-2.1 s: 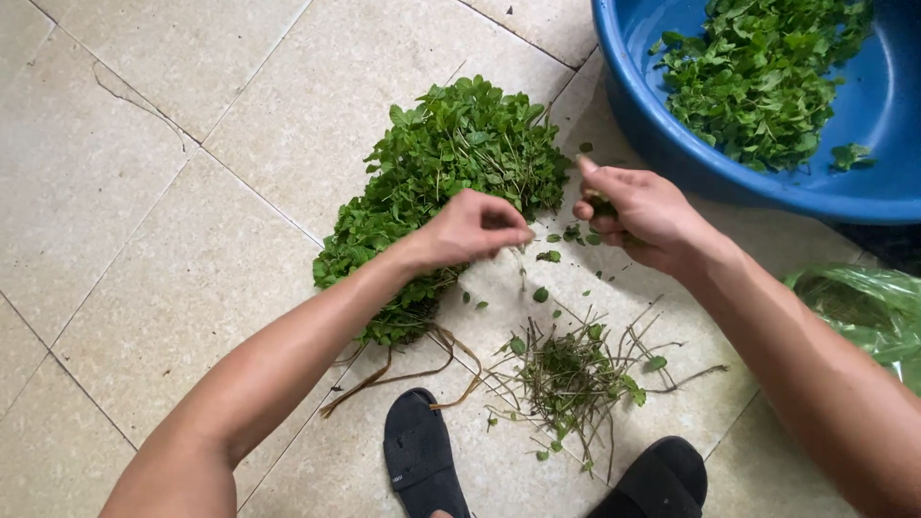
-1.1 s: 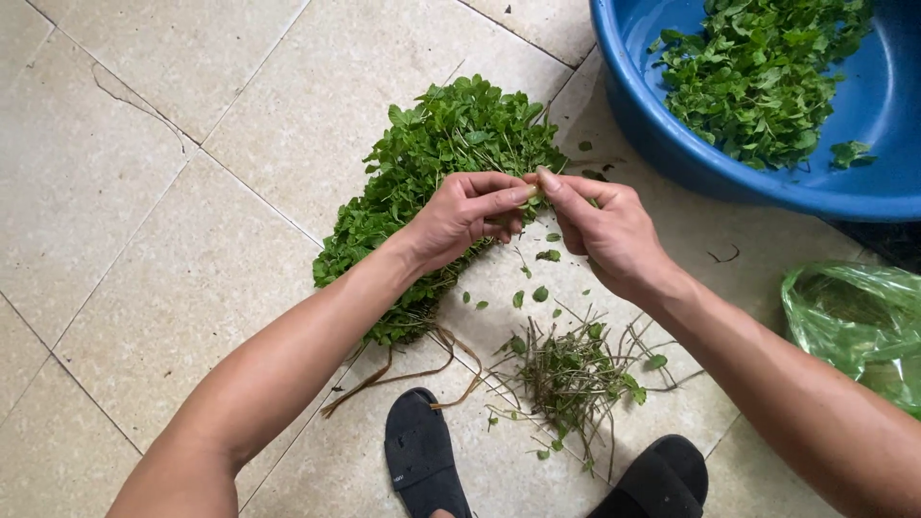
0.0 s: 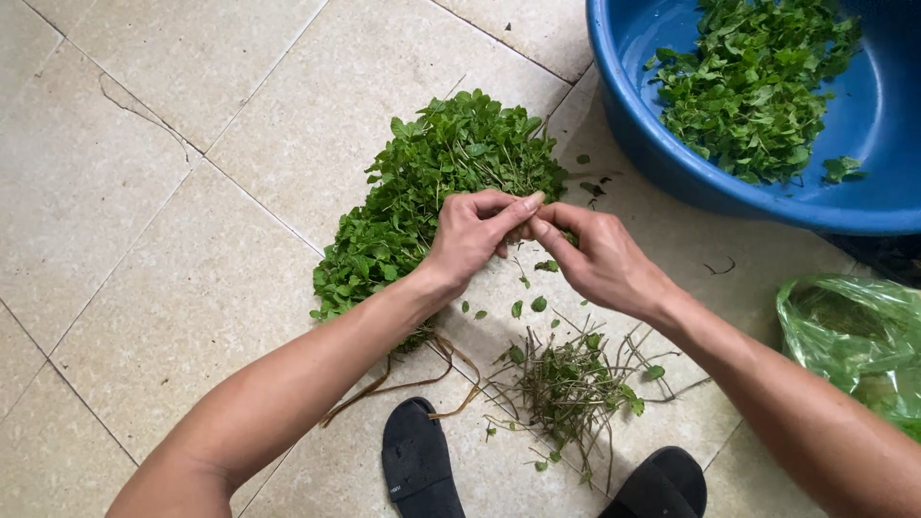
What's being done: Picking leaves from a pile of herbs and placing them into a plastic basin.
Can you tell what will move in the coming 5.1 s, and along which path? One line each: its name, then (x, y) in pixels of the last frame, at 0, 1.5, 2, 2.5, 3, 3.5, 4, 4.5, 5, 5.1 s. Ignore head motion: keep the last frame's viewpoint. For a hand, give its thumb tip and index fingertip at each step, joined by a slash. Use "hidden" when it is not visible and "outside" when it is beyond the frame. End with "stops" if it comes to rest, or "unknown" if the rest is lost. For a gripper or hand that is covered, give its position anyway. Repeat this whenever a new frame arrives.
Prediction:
thin herb sprig: (527, 219) (516, 191) (513, 193) (529, 192) hidden hidden hidden hidden hidden hidden
handful of herb leaves: hidden (602, 193) (605, 189) (566, 216) (640, 217) (628, 219) (634, 224) (612, 226) (581, 245) (579, 247)
left hand: (533, 203)/(535, 217) (507, 186)/(513, 180) (508, 195)/(514, 193) (521, 186)/(520, 182) (533, 353)/(520, 349) (532, 200)/(530, 201) (535, 221)/(532, 228) (541, 250)/(539, 250) (535, 244)/(532, 244) (534, 247)/(534, 244)
right hand: (532, 228)/(526, 227) (555, 179)/(534, 172) (563, 178)/(558, 200) (539, 192)/(532, 202) (622, 171)/(619, 186) (600, 193)/(601, 201) (597, 201)/(595, 212) (582, 217)/(572, 224) (549, 245)/(543, 233) (547, 248)/(545, 239)

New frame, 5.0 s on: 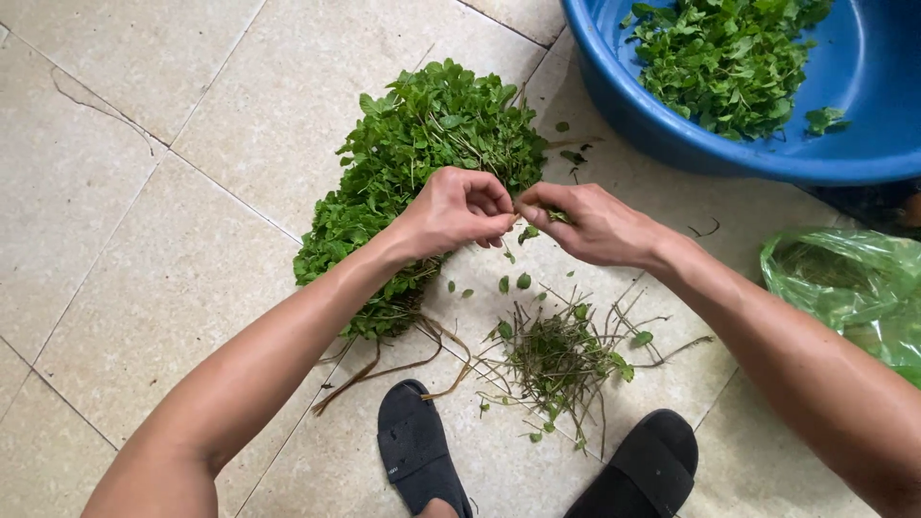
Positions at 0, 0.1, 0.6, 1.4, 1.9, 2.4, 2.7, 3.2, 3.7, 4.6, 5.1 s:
handful of herb leaves: (558, 216) (557, 219) (563, 210) (605, 189) (611, 199) (617, 165) (585, 155) (588, 158) (620, 154) (570, 163) (553, 178)
short leafy herb sprig: hidden hidden hidden hidden hidden (534, 143) (526, 166) (523, 165) (482, 191) (499, 142) (509, 176)
left hand: (511, 217)/(509, 218) (511, 220)/(511, 218) (515, 203)/(519, 205) (536, 286)/(519, 295) (523, 165)/(522, 165) (520, 152)/(526, 135) (514, 180)/(521, 164) (523, 173)/(529, 171) (487, 175)/(499, 178) (511, 158)/(504, 159) (503, 155)/(506, 165)
right hand: (525, 218)/(520, 206) (524, 221)/(522, 212) (547, 206)/(549, 207) (581, 189)/(580, 205) (582, 186)/(577, 201) (579, 153)/(555, 154) (534, 144)/(526, 145) (537, 150)/(520, 151) (581, 141)/(574, 155) (528, 155)/(510, 152) (516, 180)/(506, 182)

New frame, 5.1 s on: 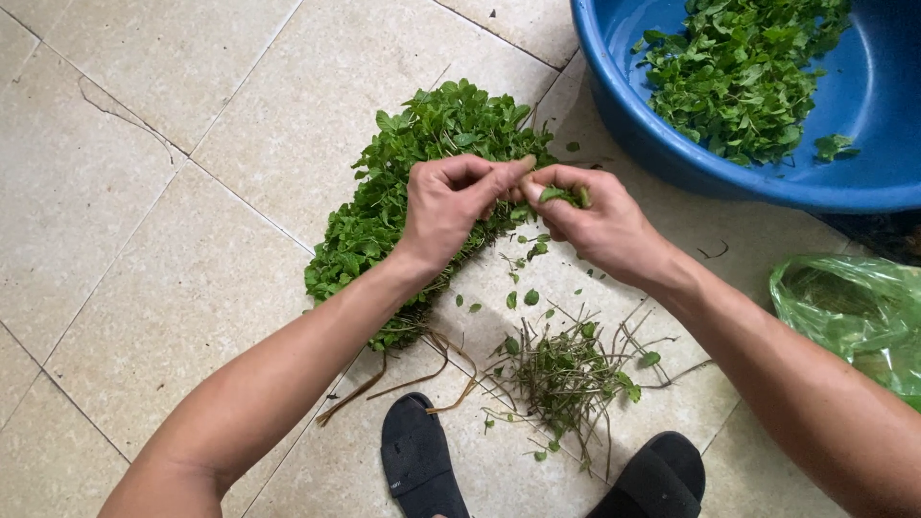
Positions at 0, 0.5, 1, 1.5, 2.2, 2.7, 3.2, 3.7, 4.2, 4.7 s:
handful of herb leaves: (563, 196) (619, 219) (608, 228) (585, 228) (584, 233) (571, 224) (557, 205) (558, 197) hidden hidden
long leafy herb sprig: hidden hidden hidden hidden hidden (477, 227) (512, 224) (513, 203) (528, 177) (534, 188)
left hand: (515, 172)/(517, 181) (512, 221)/(525, 220) (499, 123)/(494, 118) (395, 139)/(402, 156) (436, 218)/(433, 198) (475, 198)/(477, 188) (494, 182)/(504, 177) (506, 170)/(507, 154) (521, 133)/(515, 126) (532, 134)/(530, 131)
right hand: (527, 196)/(516, 198) (603, 190)/(597, 196) (585, 209)/(575, 216) (562, 224)/(538, 222) (576, 165)/(531, 227) (542, 191)/(520, 202) (505, 200)/(501, 198) (522, 183)/(520, 187) (744, 43)/(748, 17) (543, 166)/(543, 180)

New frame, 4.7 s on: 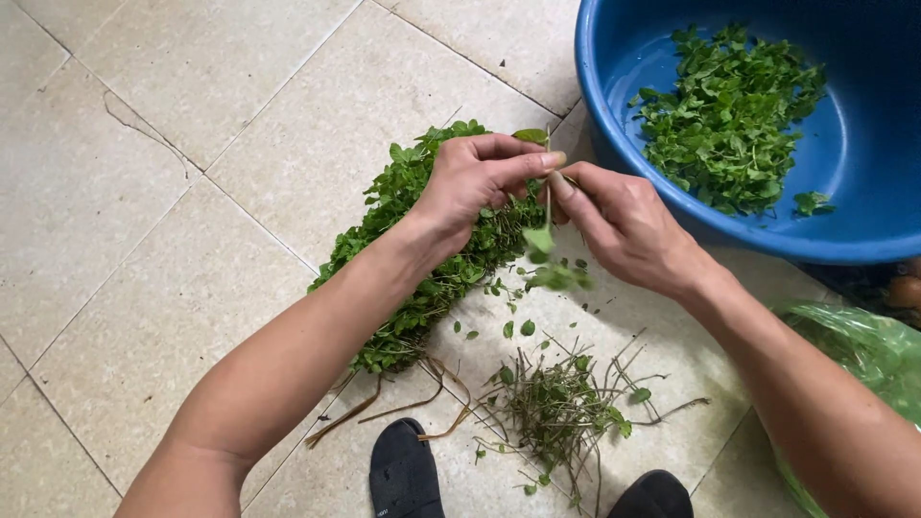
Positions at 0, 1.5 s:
long leafy herb sprig: (547, 209) (536, 145)
left hand: (548, 160)/(544, 159) (519, 131)/(520, 122)
right hand: (557, 188)/(555, 202) (578, 163)/(560, 149)

